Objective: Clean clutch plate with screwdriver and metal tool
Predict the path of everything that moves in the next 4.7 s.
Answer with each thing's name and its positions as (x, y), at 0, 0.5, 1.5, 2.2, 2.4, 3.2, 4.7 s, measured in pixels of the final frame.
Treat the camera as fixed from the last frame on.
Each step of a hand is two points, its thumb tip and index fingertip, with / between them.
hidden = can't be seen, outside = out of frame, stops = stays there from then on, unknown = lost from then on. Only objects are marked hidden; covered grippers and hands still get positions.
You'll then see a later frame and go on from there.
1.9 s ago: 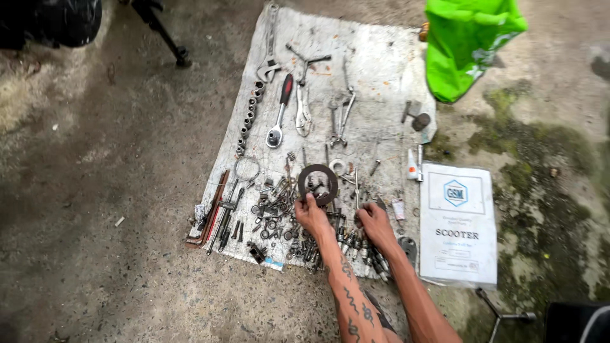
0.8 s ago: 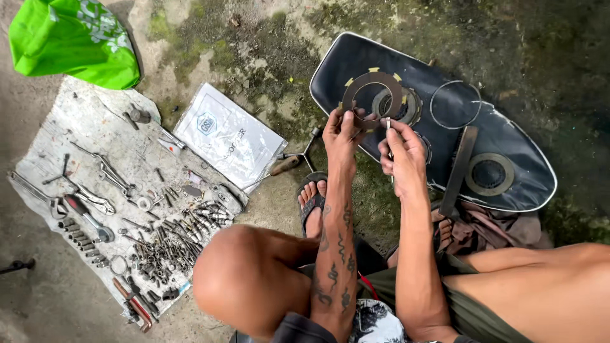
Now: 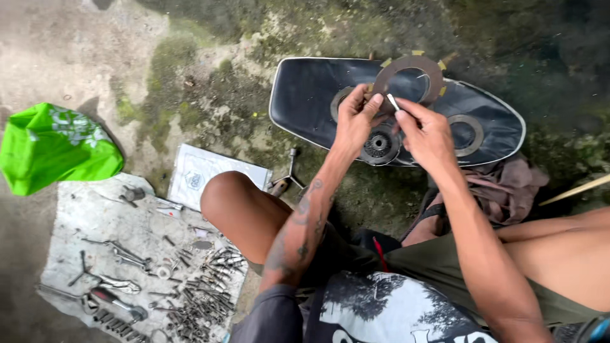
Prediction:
brown clutch plate with yellow tabs: (409, 84) (404, 74) (410, 64) (399, 64) (396, 66) (390, 59) (385, 65)
thin metal flat screwdriver: (396, 107) (390, 101) (394, 89) (384, 89) (382, 89) (379, 84) (373, 89)
left hand: (378, 94)/(380, 88) (373, 87)/(375, 83) (377, 72)/(382, 69) (368, 74)/(372, 76) (366, 73)/(370, 75) (360, 69)/(364, 66) (359, 79)/(362, 76)
right hand: (398, 114)/(392, 100) (395, 109)/(391, 93) (399, 97)/(391, 79) (390, 97)/(380, 81) (388, 98)/(378, 82) (385, 95)/(374, 78) (381, 95)/(373, 83)

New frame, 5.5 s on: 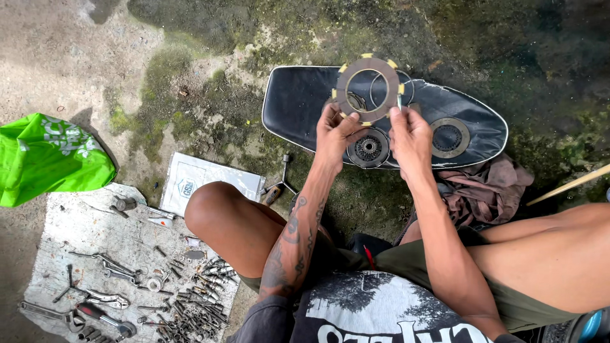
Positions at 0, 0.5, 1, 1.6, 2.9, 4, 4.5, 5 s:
brown clutch plate with yellow tabs: (368, 90) (371, 94) (375, 101) (378, 100) (378, 100) (383, 104) (379, 103) (370, 121)
thin metal flat screwdriver: (399, 105) (403, 103) (364, 123) (365, 121) (365, 120) (370, 119) (376, 119) (370, 135)
left hand: (357, 114)/(352, 108) (347, 105)/(348, 101) (350, 109)/(351, 105) (352, 111)/(353, 107) (351, 110)/(353, 106) (360, 116)/(362, 112) (358, 117)/(355, 111) (349, 113)/(351, 119)
right hand: (397, 112)/(389, 114) (401, 112)/(402, 98) (367, 131)/(358, 116) (371, 130)/(362, 114) (368, 127)/(362, 113) (374, 125)/(367, 112) (380, 127)/(371, 120) (373, 142)/(369, 139)

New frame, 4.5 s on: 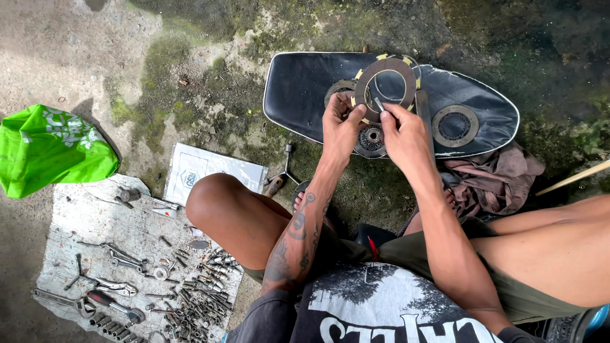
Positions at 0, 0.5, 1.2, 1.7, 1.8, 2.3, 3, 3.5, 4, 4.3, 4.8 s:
brown clutch plate with yellow tabs: (385, 90) (375, 109) (376, 90) (375, 95) (380, 98) (379, 97) (382, 95) (374, 89) (370, 85) (372, 84) (375, 87)
thin metal flat screwdriver: (381, 107) (374, 124) (368, 115) (367, 115) (368, 112) (369, 116) (370, 109) (372, 115) (366, 112) stops
left hand: (363, 105)/(360, 98) (353, 101)/(355, 107) (347, 96)/(347, 93) (349, 101)/(349, 98) (353, 104)/(353, 100) (352, 104)/(352, 100) (360, 108)/(357, 107) (357, 105)/(357, 95) (346, 94)/(354, 86) (346, 99)/(353, 90) (349, 104)/(353, 93)
right hand: (385, 116)/(376, 107) (378, 131)/(374, 128) (375, 122)/(364, 106) (374, 123)/(365, 108) (376, 121)/(367, 105) (376, 121)/(366, 107) (376, 115)/(368, 102) (372, 122)/(371, 110) (374, 122)/(359, 101) stops

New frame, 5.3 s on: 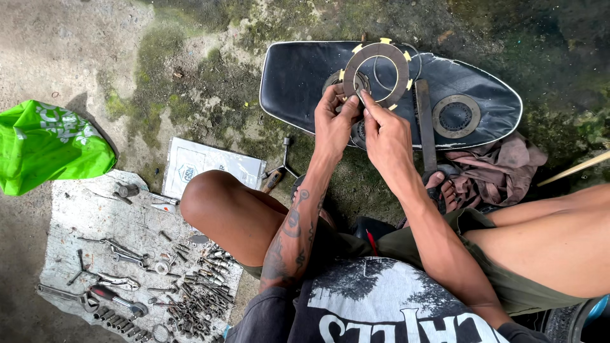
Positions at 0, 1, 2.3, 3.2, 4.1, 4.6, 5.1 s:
thin metal flat screwdriver: (363, 101) (409, 83) (362, 99) (365, 100) stops
left hand: (356, 96)/(357, 85) (349, 85)/(350, 82) (348, 87)/(349, 89) (358, 94)/(357, 98) (360, 94)/(359, 96) (360, 95)/(359, 98) (361, 95)/(359, 101)
right hand: (368, 112)/(358, 89) (401, 98)/(413, 76) (371, 114)/(359, 92) (373, 112)/(363, 89) stops

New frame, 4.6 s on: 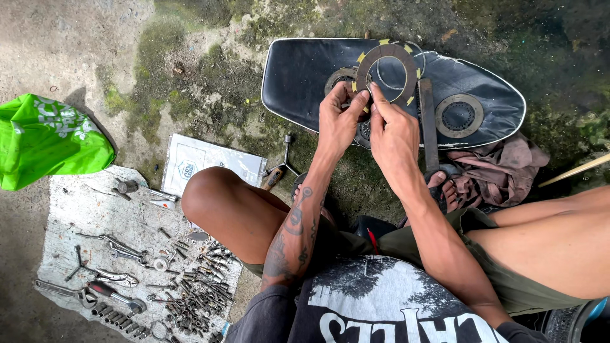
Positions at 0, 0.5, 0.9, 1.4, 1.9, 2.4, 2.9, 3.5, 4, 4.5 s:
brown clutch plate with yellow tabs: (387, 78) (389, 78) (389, 77) (379, 72) (380, 66) (377, 73) (377, 76) (382, 81) (383, 80) (367, 71)
thin metal flat screwdriver: (371, 96) (374, 97) (383, 91) (417, 86) (417, 81) (365, 101) (364, 102) (366, 101) (370, 100) (386, 93)
left hand: (365, 93)/(364, 96) (366, 94)/(364, 100) (367, 93)/(367, 94) (364, 87)/(360, 87) (353, 82)/(352, 70) (345, 82)/(346, 65) (347, 82)/(347, 64) (351, 86)/(353, 70) (355, 89)/(356, 75) (340, 85)/(339, 72)
right hand: (376, 109)/(368, 86) (379, 108)/(372, 86) (388, 102)/(382, 78) (405, 88)/(401, 95) (416, 90)/(420, 74) (375, 113)/(362, 92) (371, 115)/(365, 92) (377, 112)/(367, 91) (377, 113)/(367, 92) (391, 107)/(385, 89)

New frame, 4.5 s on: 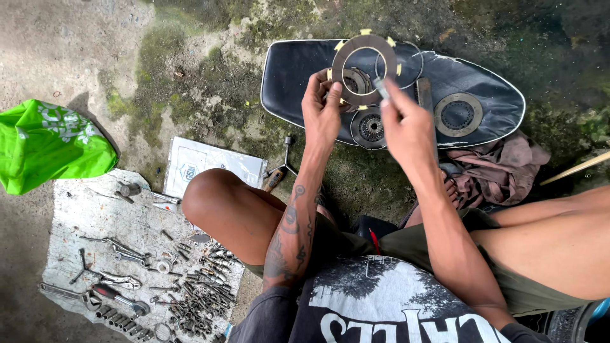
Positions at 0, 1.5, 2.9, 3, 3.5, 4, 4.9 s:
brown clutch plate with yellow tabs: (364, 71) (375, 70) (380, 72) (378, 70) (381, 69) (381, 71) (371, 69)
thin metal flat screwdriver: (383, 91) (379, 91) (365, 96) (364, 95) (415, 84) (367, 96) (364, 98)
left hand: (337, 84)/(337, 72) (348, 84)/(344, 64) (354, 89)/(356, 73) (352, 87)/(354, 73) (356, 82)/(358, 84) (351, 82)/(356, 81) (345, 84)/(349, 79)
right hand: (388, 106)/(382, 87) (381, 105)/(382, 77) (371, 107)/(363, 84) (373, 107)/(365, 84) (402, 91)/(399, 91) (374, 108)/(366, 83) (377, 111)/(369, 88)

